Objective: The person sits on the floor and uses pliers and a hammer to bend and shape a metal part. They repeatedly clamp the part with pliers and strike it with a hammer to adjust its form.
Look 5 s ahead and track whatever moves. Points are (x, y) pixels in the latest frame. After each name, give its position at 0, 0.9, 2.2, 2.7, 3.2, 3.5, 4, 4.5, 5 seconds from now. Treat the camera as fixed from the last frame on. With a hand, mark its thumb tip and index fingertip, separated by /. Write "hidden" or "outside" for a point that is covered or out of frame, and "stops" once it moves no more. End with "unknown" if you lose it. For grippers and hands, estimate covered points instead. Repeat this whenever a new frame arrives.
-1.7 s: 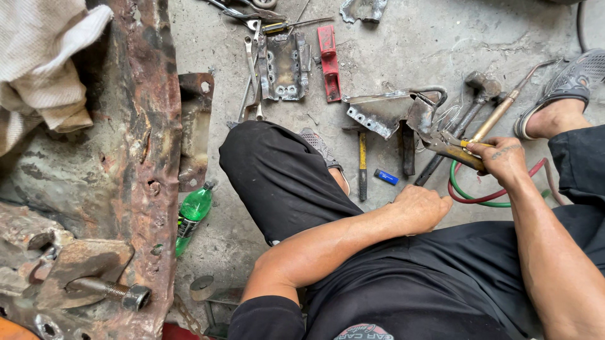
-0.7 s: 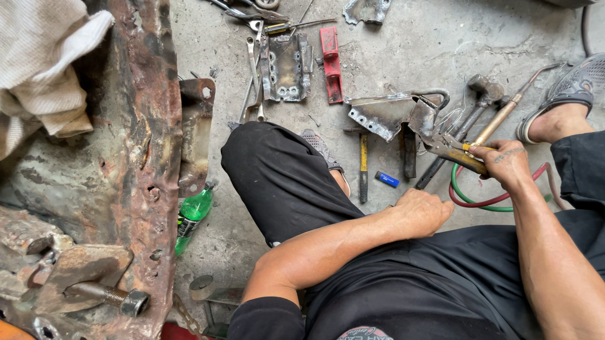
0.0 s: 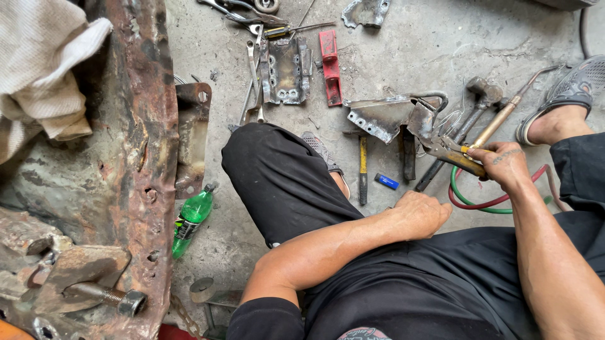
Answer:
welded metal bracket: (388, 116) (386, 115) (421, 102) (414, 115) (404, 118) (406, 120) (396, 124) (399, 123) (408, 116)
locking pliers: (453, 155) (453, 154) (387, 157) (357, 138) (339, 135) (345, 143) (336, 149) (338, 144) (347, 137)
yellow-handled hammer: (362, 163) (362, 163) (362, 163) (362, 163) (362, 163) (360, 162) (357, 160) (402, 186) (490, 125)
left hand: (432, 221)/(437, 213) (435, 221)/(440, 213) (406, 187)/(382, 175) (353, 164)/(343, 146) (329, 158)/(327, 143) (337, 164)/(331, 151) (331, 171)/(322, 154) (331, 170)/(324, 151) (338, 163)/(332, 149)
right hand: (468, 151)/(475, 156) (468, 150)/(475, 154) (395, 191)/(384, 193) (462, 145)/(457, 138) (358, 172)/(366, 153) (355, 164)/(367, 150) (347, 157)/(361, 148) (414, 193)/(412, 186) (472, 162)/(479, 158)

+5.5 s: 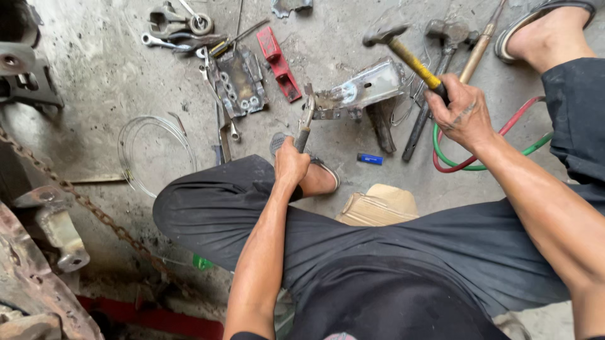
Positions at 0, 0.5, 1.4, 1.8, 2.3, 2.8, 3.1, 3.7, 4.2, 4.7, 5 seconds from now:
welded metal bracket: (360, 91) (355, 89) (360, 94) (363, 97) (367, 90) (364, 79) (374, 83) (374, 87) (366, 93) stops
locking pliers: (304, 127) (301, 127) (310, 131) (312, 133) (315, 131) (373, 164) (396, 160) (446, 117) (434, 124) stops
yellow-handled hammer: (412, 62) (413, 69) (406, 88) (400, 74) (450, 64) (450, 94) stops
left hand: (301, 153)/(294, 141) (298, 153)/(294, 141) (305, 157)/(298, 144) (307, 158)/(301, 144) (318, 155)/(305, 144) (376, 151)/(392, 155) (416, 178)/(417, 197) (286, 125)/(284, 120) (282, 117)/(279, 115) (286, 118)/(282, 115) (288, 119)/(285, 116)
right hand: (432, 97)/(440, 91) (424, 89)/(435, 82) (430, 103)/(437, 93) (426, 92)/(435, 83) (451, 92)/(463, 87) (371, 143)/(373, 158) (380, 163)/(396, 160) (454, 127)/(458, 115) (441, 137)/(451, 119) stops

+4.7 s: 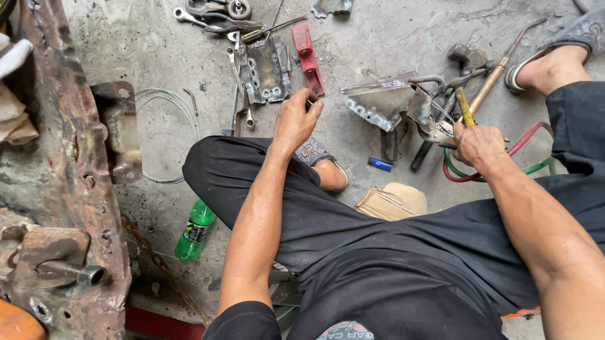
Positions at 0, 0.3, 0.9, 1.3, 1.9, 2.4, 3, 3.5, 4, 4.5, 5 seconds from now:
welded metal bracket: (386, 102) (387, 102) (391, 64) (406, 63) (412, 55) (397, 49) (376, 57) (375, 60) (373, 59) (372, 60) (379, 60)
locking pliers: (446, 135) (445, 137) (407, 137) (395, 114) (393, 116) (401, 111) (351, 118) (352, 123) (352, 122) (355, 124) (369, 122)
left hand: (321, 102)/(316, 100) (323, 103)/(318, 102) (357, 124)/(348, 127) (386, 125)/(395, 129) (393, 134)/(398, 139) (401, 137)/(398, 140) (334, 129)/(333, 126) (335, 139)/(331, 137) (336, 131)/(331, 133) (350, 137)/(337, 132) (365, 140)/(355, 142)
right hand: (450, 151)/(461, 133) (450, 152)/(461, 135) (421, 153)/(430, 150) (390, 127)/(387, 133) (403, 120)/(394, 127) (401, 119)/(389, 117) (343, 106)/(324, 116) (342, 117)/(331, 126) (341, 116)/(330, 128) (347, 121)/(334, 133) (359, 121)/(350, 135)

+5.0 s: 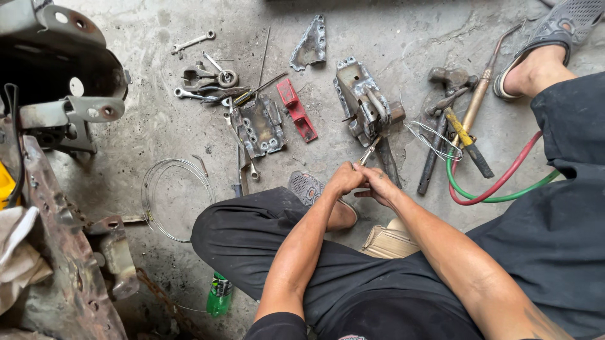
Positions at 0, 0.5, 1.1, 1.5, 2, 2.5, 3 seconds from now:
welded metal bracket: (362, 98) (367, 96) (352, 97) (343, 104) (343, 104) (340, 105) (334, 102)
locking pliers: (365, 157) (398, 153) (401, 133) (385, 150) (369, 153) (362, 162) (338, 162)
left hand: (366, 174)/(357, 176) (409, 176)/(404, 158) (396, 184)/(391, 170) (383, 184)/(377, 177) (386, 161)/(374, 167) (377, 161)/(367, 171) (351, 167)/(347, 175)
right hand: (353, 160)/(348, 174) (393, 144)/(391, 151) (395, 151)/(416, 119) (384, 169)/(399, 140) (379, 172)/(383, 155) (370, 182)/(370, 170) (398, 167)/(399, 149)

